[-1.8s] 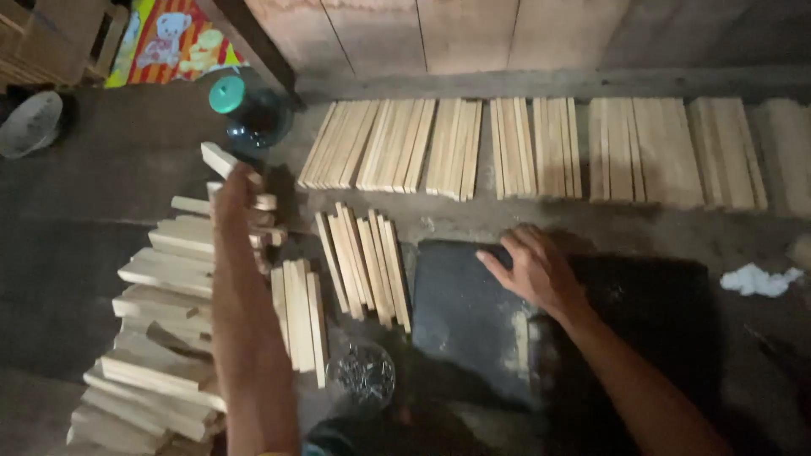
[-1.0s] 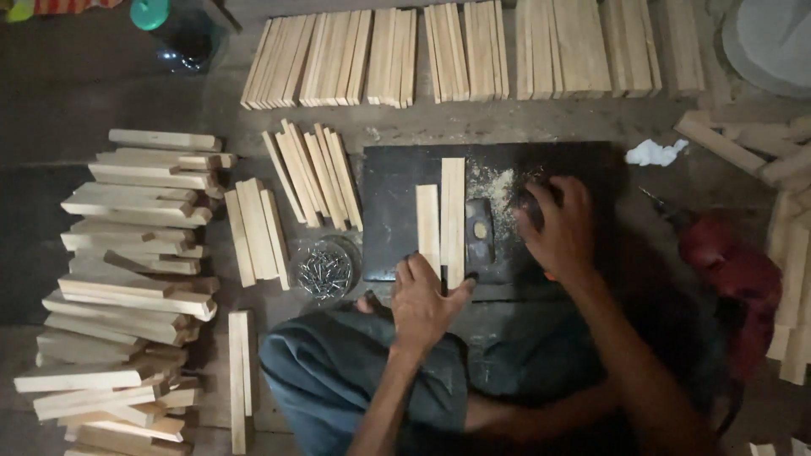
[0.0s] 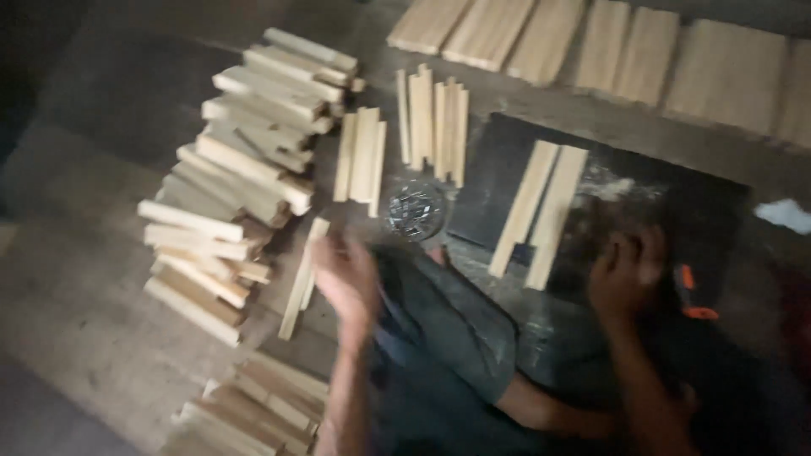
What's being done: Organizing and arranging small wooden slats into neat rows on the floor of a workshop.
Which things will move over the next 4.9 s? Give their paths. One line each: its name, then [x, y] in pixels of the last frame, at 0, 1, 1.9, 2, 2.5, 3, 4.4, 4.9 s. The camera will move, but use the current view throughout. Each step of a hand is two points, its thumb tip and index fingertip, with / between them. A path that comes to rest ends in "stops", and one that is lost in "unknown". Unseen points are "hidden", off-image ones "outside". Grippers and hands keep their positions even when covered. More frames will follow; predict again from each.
pale stepped wooden slat: hidden [305, 67] [526, 181] [539, 196] [505, 196] [502, 203] stops
tan stepped wooden slat: hidden [307, 73] [538, 205] [553, 224] [549, 230] [548, 226] [541, 218] [535, 221]
left hand: [350, 238]/[345, 232] [359, 76]/[349, 58] [534, 260]/[517, 230] [559, 285]/[533, 259] [487, 257]/[490, 264] [567, 302]/[528, 269] [535, 282]/[518, 271] [471, 217]/[457, 221]
right hand: [610, 246]/[615, 236] [619, 241]/[631, 221] [623, 247]/[631, 234] [624, 248]/[633, 233] [620, 248]/[628, 233] [617, 247]/[625, 236] [618, 243]/[623, 232] [610, 243]/[615, 229]

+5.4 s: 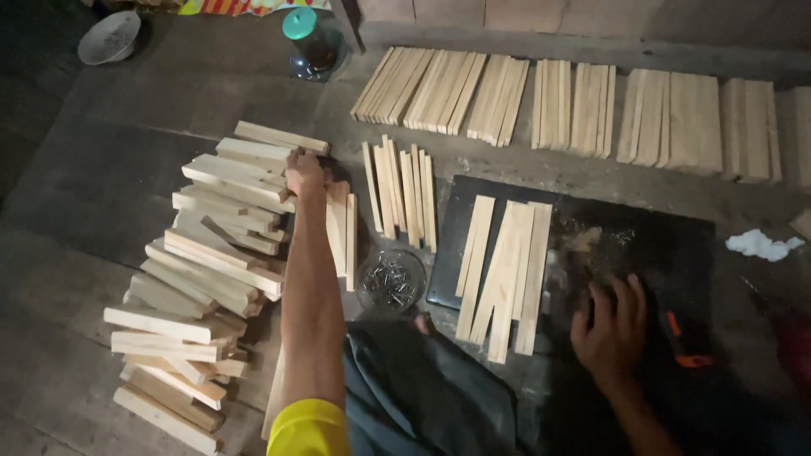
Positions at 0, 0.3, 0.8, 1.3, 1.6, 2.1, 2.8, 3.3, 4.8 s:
cream stepped wooden slat: [264, 152] [291, 148] [426, 213] [459, 249] [461, 251] [477, 268] [467, 272] stops
tan stepped wooden slat: [281, 137] [281, 137] [281, 137] [281, 137] [281, 137] [281, 137] [277, 141] [293, 132] [491, 274]
left hand: [305, 154]/[304, 146] [314, 174]/[306, 160] [423, 283]/[416, 259] [437, 310]/[440, 289] [438, 312]/[440, 292] [453, 331]/[456, 311] [336, 148]/[329, 143] [309, 144]/[307, 142] [260, 182]/[273, 188]

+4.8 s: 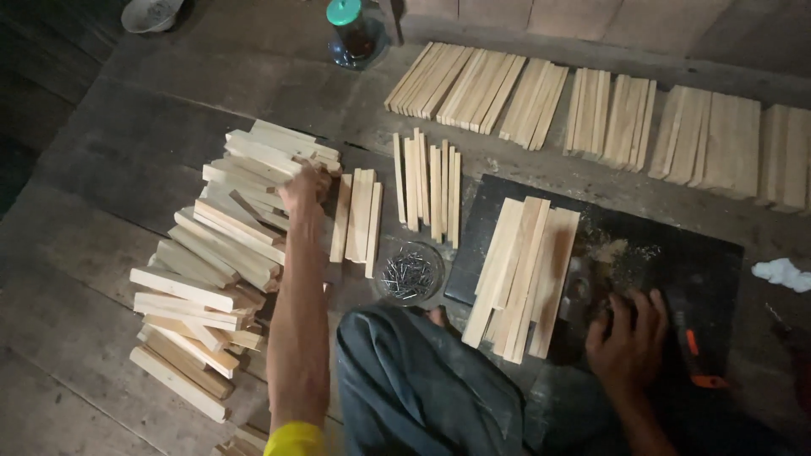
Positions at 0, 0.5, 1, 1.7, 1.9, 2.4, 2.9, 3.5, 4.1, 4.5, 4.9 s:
pale stepped wooden slat: [264, 174] [383, 182] [445, 208] [365, 111] [369, 113] [362, 118] stops
stepped wooden slat with rounded ends: hidden hidden hidden hidden hidden [276, 149] [272, 157] [294, 143] [474, 240] [556, 274] [555, 284]
left hand: [301, 159]/[313, 167] [410, 262]/[402, 246] [448, 292]/[440, 270] [363, 158]/[367, 159] [352, 156]/[354, 160] [338, 179]/[323, 160] [329, 179]/[329, 166] [328, 170]/[338, 164] [475, 315]/[460, 311] [556, 366]/[556, 349] [444, 269]/[433, 259]

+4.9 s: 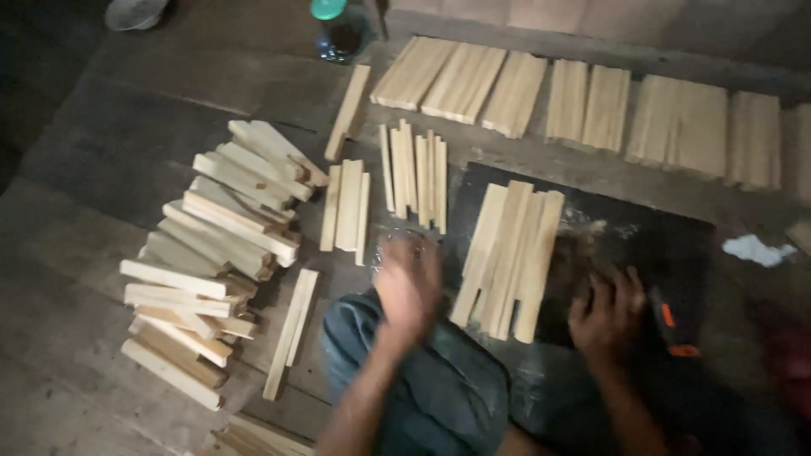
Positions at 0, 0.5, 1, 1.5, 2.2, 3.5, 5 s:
cream stepped wooden slat: [247, 181] [235, 180] [293, 120] [321, 109] [295, 121] [301, 111] [330, 119]
pale stepped wooden slat: [290, 152] [290, 152] [290, 152] [290, 152] [305, 171] [328, 107] [341, 111]
left hand: [430, 252]/[419, 243] [289, 169]/[289, 181] [306, 181]/[289, 175] [330, 160]/[310, 163] [296, 202]/[299, 205] [310, 157]/[311, 156] [301, 180]/[269, 177]

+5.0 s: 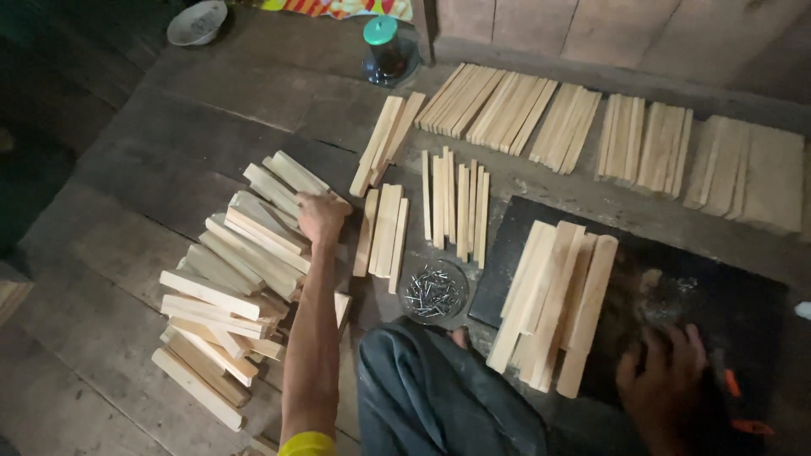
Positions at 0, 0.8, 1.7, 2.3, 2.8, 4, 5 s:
pale stepped wooden slat: [305, 180] [371, 143] [401, 159] stops
pale stepped wooden slat: hidden [303, 186] [301, 180] [302, 176] [302, 176] [382, 153] [382, 153]
whitish stepped wooden slat: hidden hidden hidden hidden [291, 189] [296, 181] [310, 184]
left hand: [343, 207]/[313, 203] [358, 197]/[357, 188] [345, 210]/[329, 202] [343, 204]/[322, 193] [327, 197]/[316, 194] [326, 201]/[316, 196] [337, 208]/[333, 213]

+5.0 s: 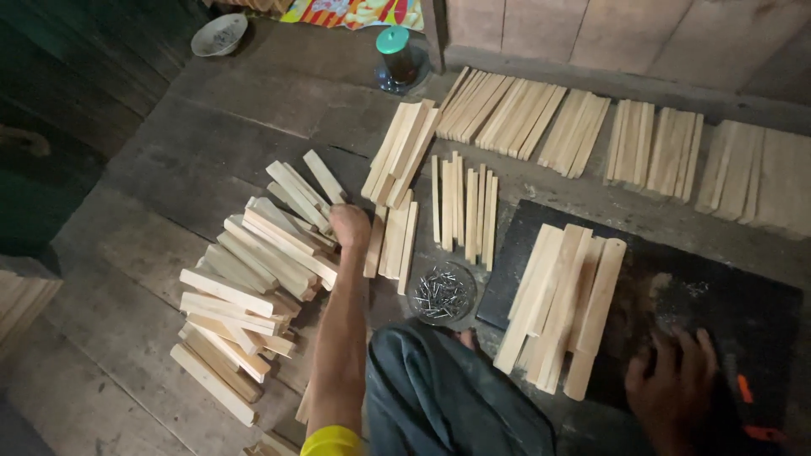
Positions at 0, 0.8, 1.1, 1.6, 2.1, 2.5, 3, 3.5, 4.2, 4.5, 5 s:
whitish stepped wooden slat: [327, 180] [343, 152] [343, 152] [343, 152] [343, 152] [343, 152] [341, 148] [361, 135] [351, 155] stops
cream stepped wooden slat: [305, 194] [305, 194] [300, 193] [326, 170] [397, 156] stops
whitish stepped wooden slat: hidden hidden hidden [312, 177] [312, 177] [315, 174] [332, 170] [356, 148] [333, 163] stops
left hand: [351, 205]/[347, 211] [348, 196]/[318, 193] [326, 217]/[312, 209] [335, 216]/[341, 200] [347, 180]/[352, 182] [344, 195]/[331, 194] [347, 196]/[332, 175] [355, 169]/[344, 148] [354, 242]/[341, 237] [343, 236]/[337, 244] [348, 235]/[337, 223]

